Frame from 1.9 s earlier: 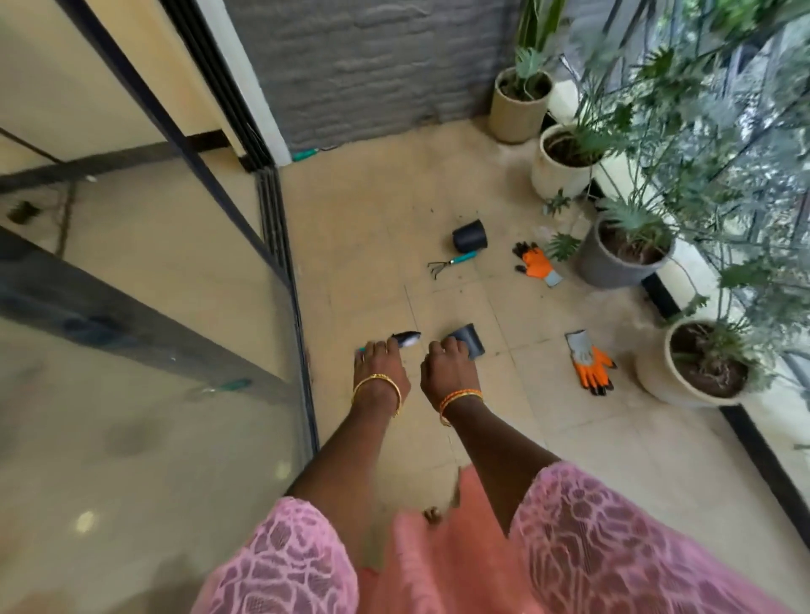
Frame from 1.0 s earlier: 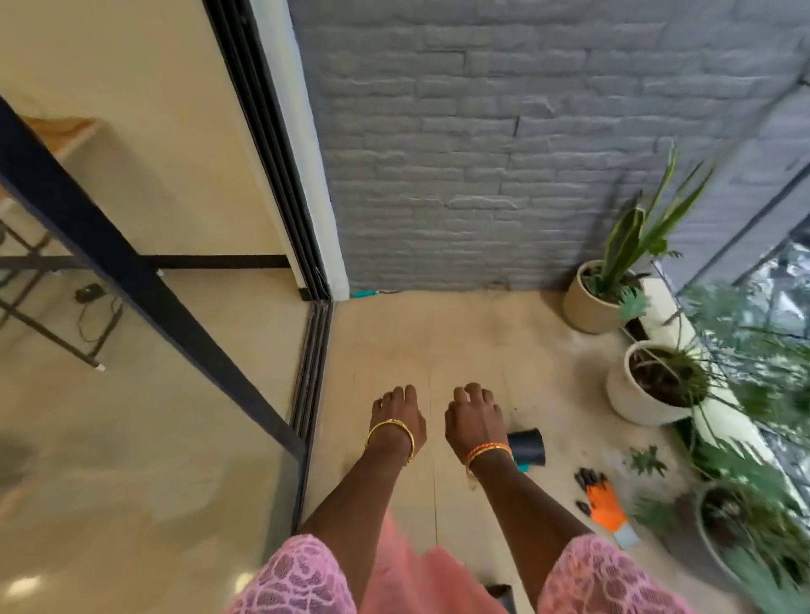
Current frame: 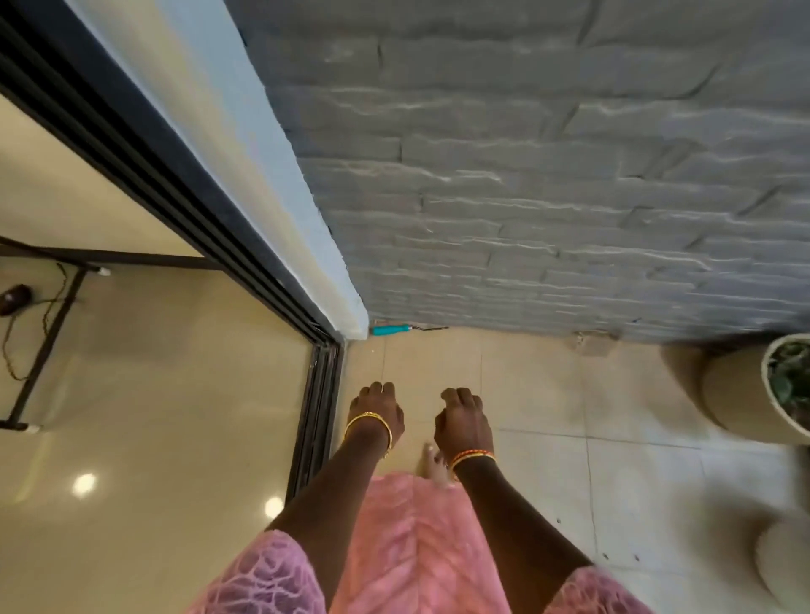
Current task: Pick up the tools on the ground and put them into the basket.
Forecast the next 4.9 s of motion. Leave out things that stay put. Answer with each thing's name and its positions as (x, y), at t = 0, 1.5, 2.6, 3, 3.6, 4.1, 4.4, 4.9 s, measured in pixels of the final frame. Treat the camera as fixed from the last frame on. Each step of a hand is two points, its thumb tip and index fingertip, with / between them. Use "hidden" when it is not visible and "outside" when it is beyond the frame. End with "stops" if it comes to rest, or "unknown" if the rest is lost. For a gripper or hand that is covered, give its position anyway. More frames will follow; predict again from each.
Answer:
thin weeder with teal handle: (409, 329) (453, 414) outside outside hidden hidden hidden hidden
left hand: (396, 401)/(388, 383) (411, 409)/(424, 390) outside outside unknown
right hand: (447, 406)/(445, 386) (498, 439)/(498, 435) outside outside unknown

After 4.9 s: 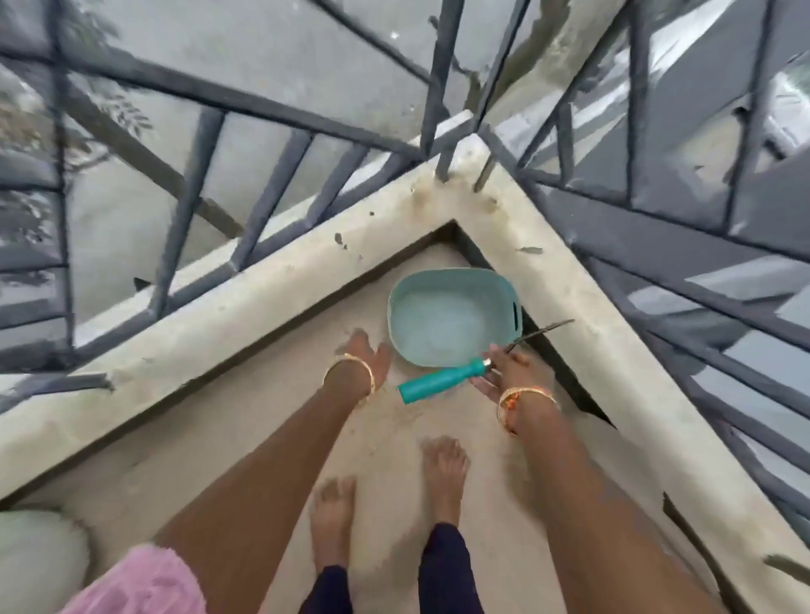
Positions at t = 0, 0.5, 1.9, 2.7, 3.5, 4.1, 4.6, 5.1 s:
thin weeder with teal handle: (487, 363) (455, 329) (412, 289) stops
left hand: (386, 338)/(367, 340) (378, 338)/(378, 326) (338, 505)/(332, 496) outside outside outside outside outside
right hand: (485, 352)/(488, 351) (450, 320)/(452, 323) (349, 420)/(347, 418) outside outside outside outside outside

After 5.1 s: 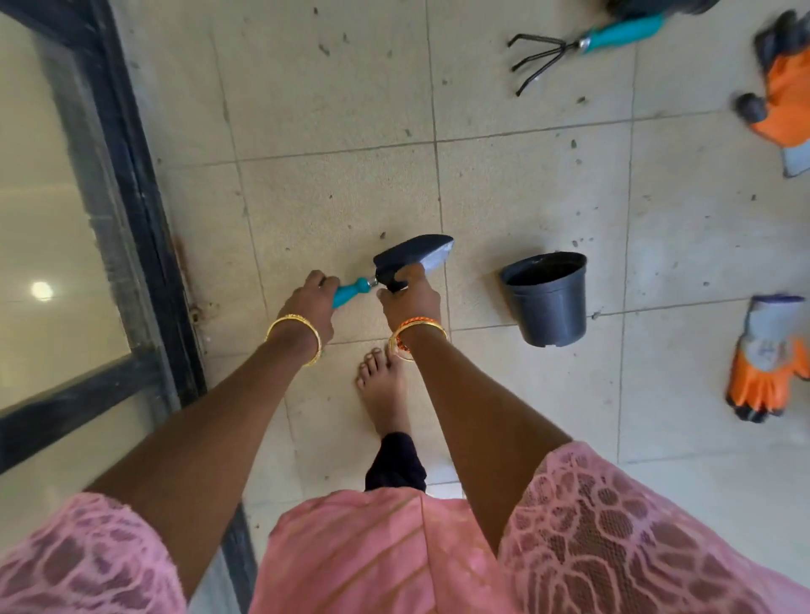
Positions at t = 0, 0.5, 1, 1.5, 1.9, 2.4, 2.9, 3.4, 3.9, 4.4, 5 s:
black trowel with teal handle: (377, 280) (503, 412) (668, 575) outside outside outside outside outside outside stops
left hand: (326, 312)/(334, 279) (418, 420)/(446, 387) (611, 612)/(603, 576) outside outside outside outside outside outside outside outside
right hand: (388, 291)/(402, 277) (571, 394)/(553, 408) outside/(730, 593) outside outside outside outside outside outside outside outside

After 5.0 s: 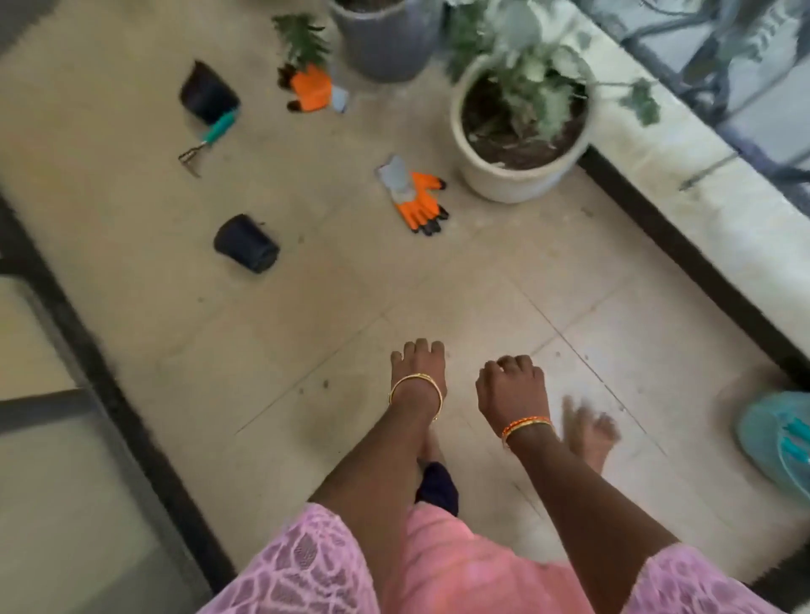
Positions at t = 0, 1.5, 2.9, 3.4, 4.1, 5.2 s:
three-prong cultivator with teal handle: (206, 142) (206, 142) (183, 120) (252, 161) (455, 306) (806, 490)
left hand: (420, 368)/(423, 340) (162, 177)/(165, 174) (188, 151)/(193, 161) (250, 191)/(257, 190) (420, 298)/(426, 289) (774, 451)/(782, 436)
right hand: (479, 378)/(487, 386) (201, 128)/(211, 132) (175, 122)/(181, 124) (235, 157)/(228, 153) (481, 304)/(477, 305) outside

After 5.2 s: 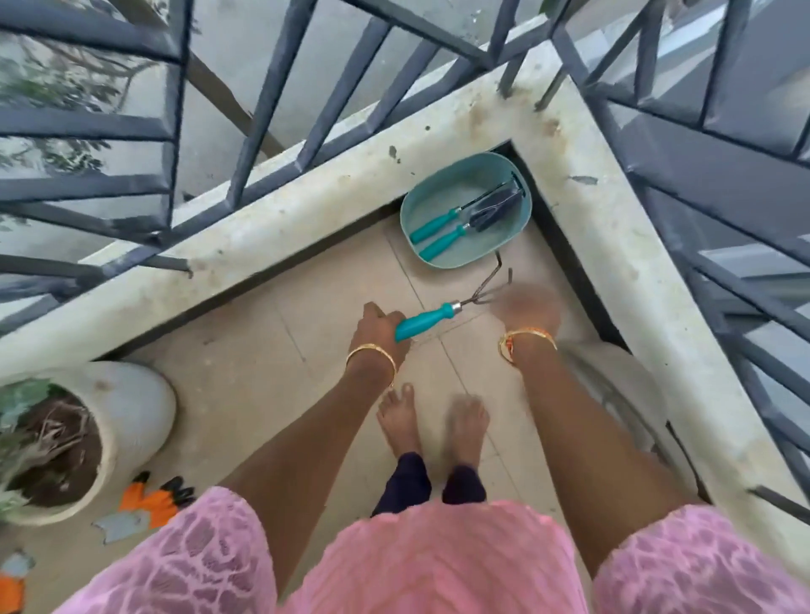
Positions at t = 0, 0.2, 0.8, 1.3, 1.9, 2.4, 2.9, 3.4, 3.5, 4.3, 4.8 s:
three-prong cultivator with teal handle: (456, 308) (477, 258) (481, 235) (472, 240) stops
orange and grey gardening glove: (144, 509) (144, 509) (144, 509) (144, 509) (144, 509) (144, 509) (144, 509) (144, 509) (144, 509) (143, 511) (133, 552)
left hand: (410, 335)/(405, 313) (428, 284)/(421, 265) (453, 262)/(446, 251) (456, 251)/(444, 250) (406, 347)/(401, 345) (365, 499)/(360, 492) outside outside outside (159, 544)/(171, 540) (147, 562)/(148, 568)
right hand: (511, 289)/(510, 286) (528, 238)/(527, 238) (518, 218)/(521, 222) (519, 221)/(530, 211) (445, 298)/(450, 296) (381, 442)/(380, 440) outside outside outside (150, 516)/(155, 489) (141, 538)/(140, 533)

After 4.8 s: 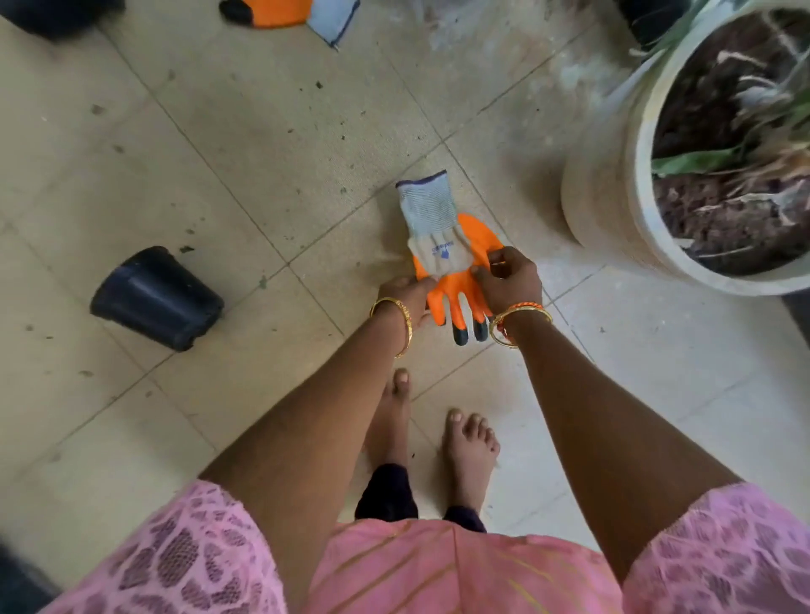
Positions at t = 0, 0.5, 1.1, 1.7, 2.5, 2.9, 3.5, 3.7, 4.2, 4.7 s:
orange and grey gardening glove: (448, 256) (473, 459) outside outside outside outside outside outside outside hidden
left hand: (439, 282)/(436, 289) (457, 419)/(442, 404) outside outside outside outside outside outside outside outside
right hand: (481, 270)/(482, 263) (534, 476)/(534, 464) outside outside outside outside outside outside outside outside

